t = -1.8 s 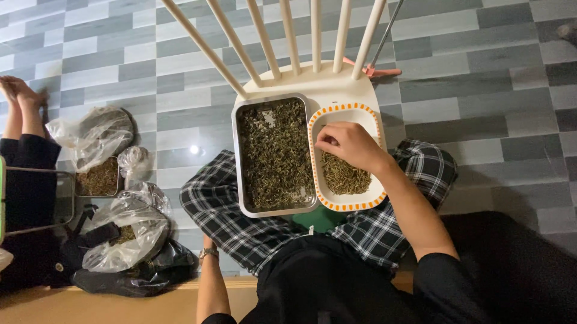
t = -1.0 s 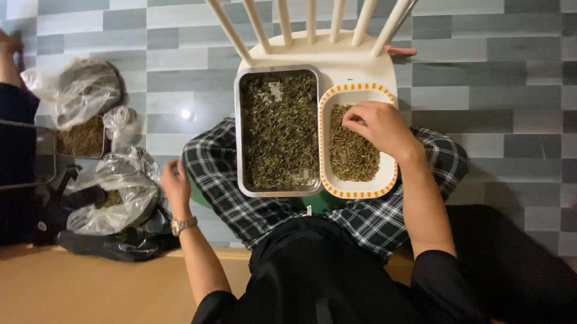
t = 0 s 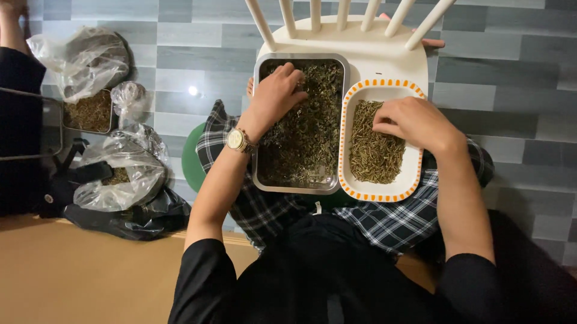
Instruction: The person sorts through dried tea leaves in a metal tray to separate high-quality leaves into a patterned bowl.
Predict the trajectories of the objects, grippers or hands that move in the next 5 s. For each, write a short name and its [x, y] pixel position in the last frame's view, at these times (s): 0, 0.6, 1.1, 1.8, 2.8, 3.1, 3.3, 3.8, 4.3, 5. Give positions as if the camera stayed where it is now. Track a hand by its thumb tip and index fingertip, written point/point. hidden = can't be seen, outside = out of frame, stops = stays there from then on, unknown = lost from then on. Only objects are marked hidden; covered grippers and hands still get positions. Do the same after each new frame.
dark green dried tea leaves: [299, 123] [303, 122] [301, 122] [301, 123] [304, 126] [303, 131] [303, 129] [306, 120] [309, 121] [310, 112]
left hand: [304, 96]/[298, 80] [315, 104]/[318, 97] [320, 97]/[314, 92] [299, 103]/[297, 94] [318, 111]/[314, 102] [324, 117]/[324, 106] [324, 108]/[321, 100] [316, 83]/[311, 78] [315, 80]/[309, 73] [316, 79]/[308, 74]
right hand: [374, 130]/[377, 124] [359, 106]/[367, 100] [356, 106]/[365, 100] [356, 108]/[365, 101] [340, 120]/[343, 105] [328, 124]/[329, 112] [331, 121]/[335, 114] [315, 177]/[300, 116] [313, 120]/[318, 110] [300, 143]/[301, 137]

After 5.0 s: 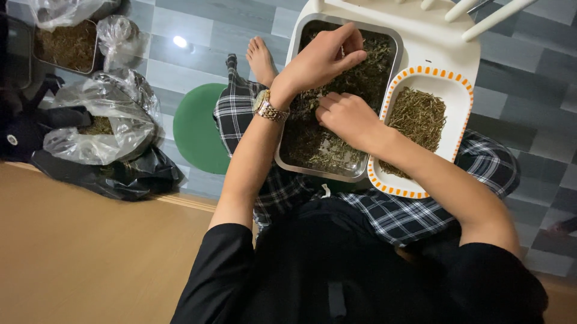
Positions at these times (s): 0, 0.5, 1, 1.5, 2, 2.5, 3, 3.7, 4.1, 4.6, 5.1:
left hand: [365, 56]/[356, 48] [362, 55]/[351, 46] [331, 91]/[327, 80] [313, 130]/[319, 121] [339, 72]/[345, 63] [348, 54]/[346, 35] [347, 53]/[341, 31] [348, 55]/[340, 33] [332, 108]/[339, 85] [333, 121]/[337, 107] [337, 100]/[336, 98]
right hand: [325, 124]/[328, 118] [328, 131]/[327, 121] [338, 132]/[338, 125] [345, 133]/[347, 125] [352, 120]/[348, 102] [337, 106]/[336, 80] [334, 93]/[336, 88] [344, 105]/[348, 99] [356, 119]/[361, 113] [341, 125]/[345, 115] [354, 128]/[359, 126]

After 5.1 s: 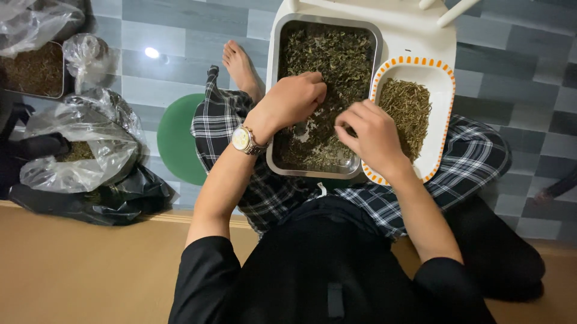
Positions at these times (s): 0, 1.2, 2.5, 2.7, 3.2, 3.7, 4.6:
left hand: [317, 100]/[315, 98] [303, 85]/[321, 65] [314, 80]/[315, 72] [315, 79]/[313, 75] [324, 97]/[320, 84] [337, 98]/[333, 92] [333, 89]/[327, 83]
right hand: [337, 127]/[341, 125] [333, 115]/[336, 94] [340, 111]/[346, 99] [341, 111]/[343, 105] [338, 109]/[344, 102] [344, 105]/[351, 98] [350, 109]/[354, 106]

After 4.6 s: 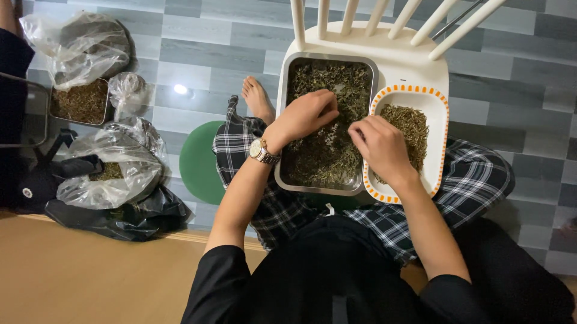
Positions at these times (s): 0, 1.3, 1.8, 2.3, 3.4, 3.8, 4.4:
left hand: [336, 115]/[331, 110] [327, 108]/[326, 101] [327, 109]/[325, 97] [328, 110]/[323, 99] [321, 122]/[315, 123] [327, 130]/[324, 126] [334, 134]/[332, 128]
right hand: [351, 132]/[355, 130] [348, 125]/[345, 115] [335, 136]/[336, 125] [332, 137]/[336, 131] [342, 135]/[340, 126] [343, 133]/[342, 127] [339, 137]/[341, 125]

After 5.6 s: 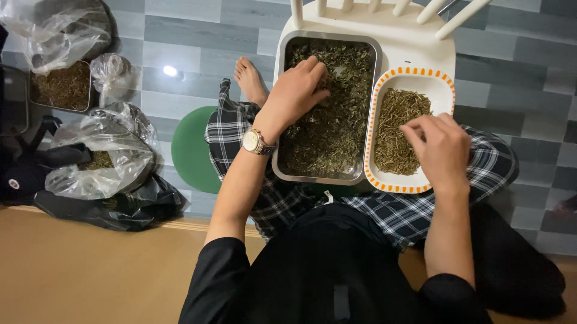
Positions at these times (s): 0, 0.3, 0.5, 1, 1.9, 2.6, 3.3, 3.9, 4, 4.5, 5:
left hand: [326, 94]/[319, 78] [322, 106]/[325, 83] [315, 88]/[323, 75] [310, 77]/[317, 61] [311, 76]/[315, 60] [310, 77]/[313, 62] [305, 69]/[306, 58] stops
right hand: [402, 129]/[409, 126] [348, 136]/[352, 110] [333, 136]/[336, 88] [331, 88]/[332, 79] [308, 104]/[310, 95] [317, 109]/[318, 100] [305, 103]/[305, 97] [305, 103]/[303, 96] [310, 105]/[309, 97] [306, 121]/[310, 111] [313, 109]/[313, 103]

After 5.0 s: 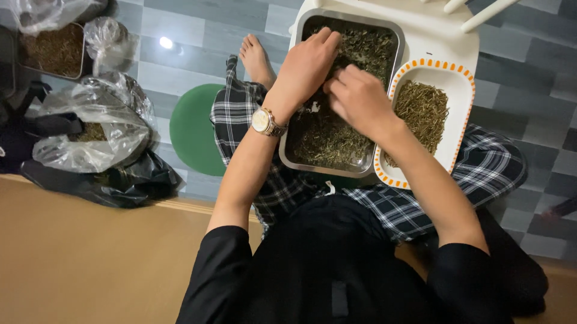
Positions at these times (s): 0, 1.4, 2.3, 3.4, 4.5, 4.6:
right hand: [333, 99]/[333, 92] [346, 101]/[349, 93] [349, 120]/[354, 114] [338, 121]/[342, 119] [337, 133]/[340, 124] [336, 131]/[339, 124]

